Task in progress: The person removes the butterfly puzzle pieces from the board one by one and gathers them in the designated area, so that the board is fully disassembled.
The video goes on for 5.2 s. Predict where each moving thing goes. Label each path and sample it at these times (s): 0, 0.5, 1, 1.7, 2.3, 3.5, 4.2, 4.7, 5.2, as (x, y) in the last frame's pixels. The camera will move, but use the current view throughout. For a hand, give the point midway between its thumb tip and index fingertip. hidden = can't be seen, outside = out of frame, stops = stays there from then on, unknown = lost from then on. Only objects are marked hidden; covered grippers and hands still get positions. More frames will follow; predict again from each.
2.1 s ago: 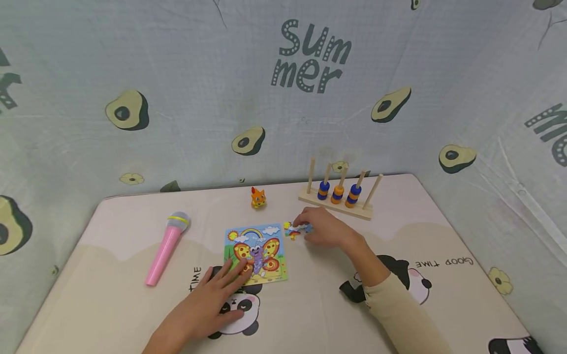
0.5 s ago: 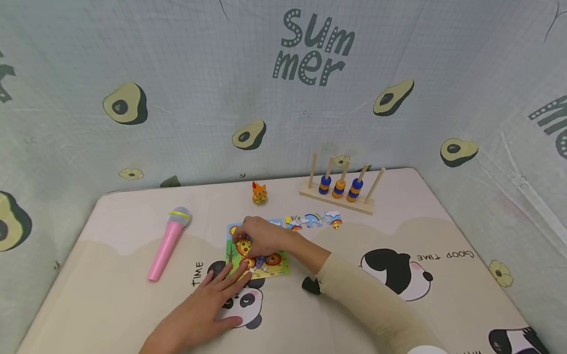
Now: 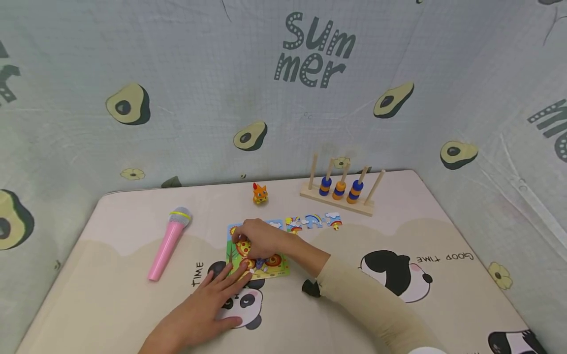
yellow wing and tree puzzle piece: (241, 247) (241, 247) (242, 246) (249, 244) (272, 240) (300, 240) stops
right hand: (236, 251) (236, 251) (235, 252) (241, 249) (264, 243) (296, 243) stops

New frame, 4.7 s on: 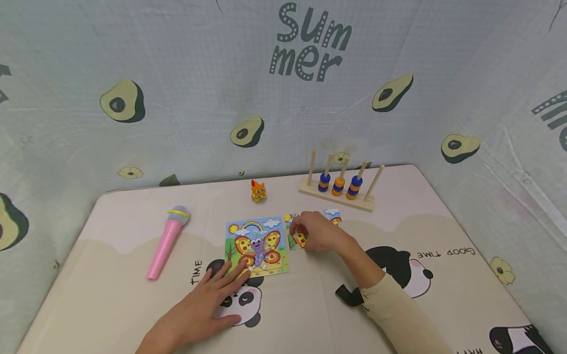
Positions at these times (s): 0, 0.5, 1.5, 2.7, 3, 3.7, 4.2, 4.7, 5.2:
purple butterfly face puzzle piece: (258, 245) (258, 245) (258, 245) (256, 243) (257, 242) (256, 241) (256, 241) (261, 237) (272, 240)
right hand: (296, 242) (296, 242) (259, 243) (252, 246) (251, 247) (248, 249) (248, 249) (253, 244) (265, 242)

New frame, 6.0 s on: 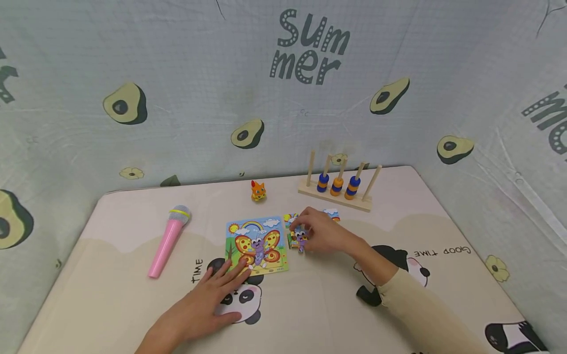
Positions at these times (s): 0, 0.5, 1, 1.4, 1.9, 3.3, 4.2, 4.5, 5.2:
purple butterfly face puzzle piece: (301, 238) (314, 237) (318, 236) (318, 237) (318, 237) hidden hidden hidden hidden
right hand: (295, 239) (309, 237) (313, 237) (312, 238) (313, 237) (272, 241) (264, 244) stops

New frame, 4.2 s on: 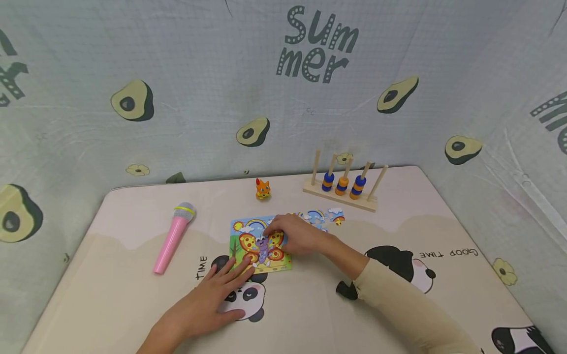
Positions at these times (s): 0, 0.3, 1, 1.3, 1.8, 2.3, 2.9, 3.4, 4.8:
yellow spotted wing puzzle piece: (276, 239) (276, 238) (276, 239) (276, 239) (275, 239) (275, 238) (282, 237) (295, 234) (324, 232)
right hand: (269, 242) (268, 243) (269, 244) (268, 246) (267, 248) (267, 248) (275, 245) (288, 240) (317, 239)

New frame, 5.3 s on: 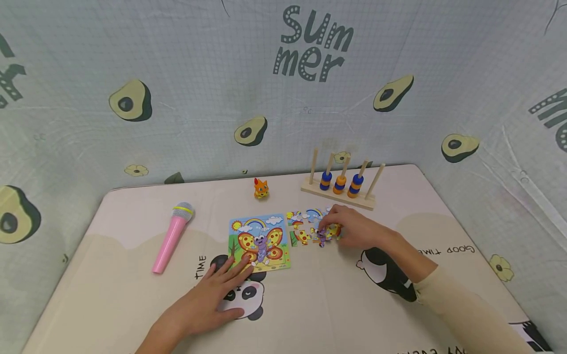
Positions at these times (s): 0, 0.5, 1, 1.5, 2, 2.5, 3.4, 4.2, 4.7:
right hand: (327, 236) (335, 236) (337, 234) (336, 233) (335, 233) (332, 233) (312, 232) (264, 246) (244, 255)

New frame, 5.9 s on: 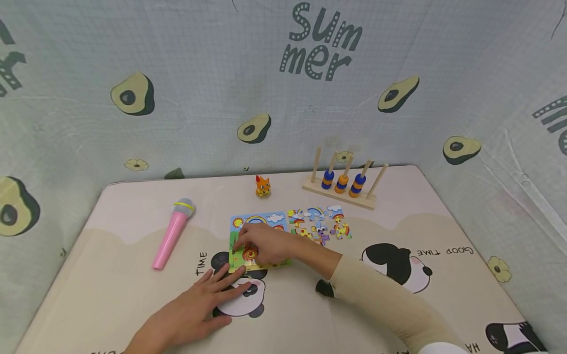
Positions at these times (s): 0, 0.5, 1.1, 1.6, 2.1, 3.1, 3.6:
green corner puzzle piece with orange wing: (244, 256) (244, 256) (244, 256) (248, 253) (269, 246) (303, 254) (305, 256)
right hand: (243, 256) (239, 260) (237, 259) (243, 255) (261, 247) (298, 255) (300, 259)

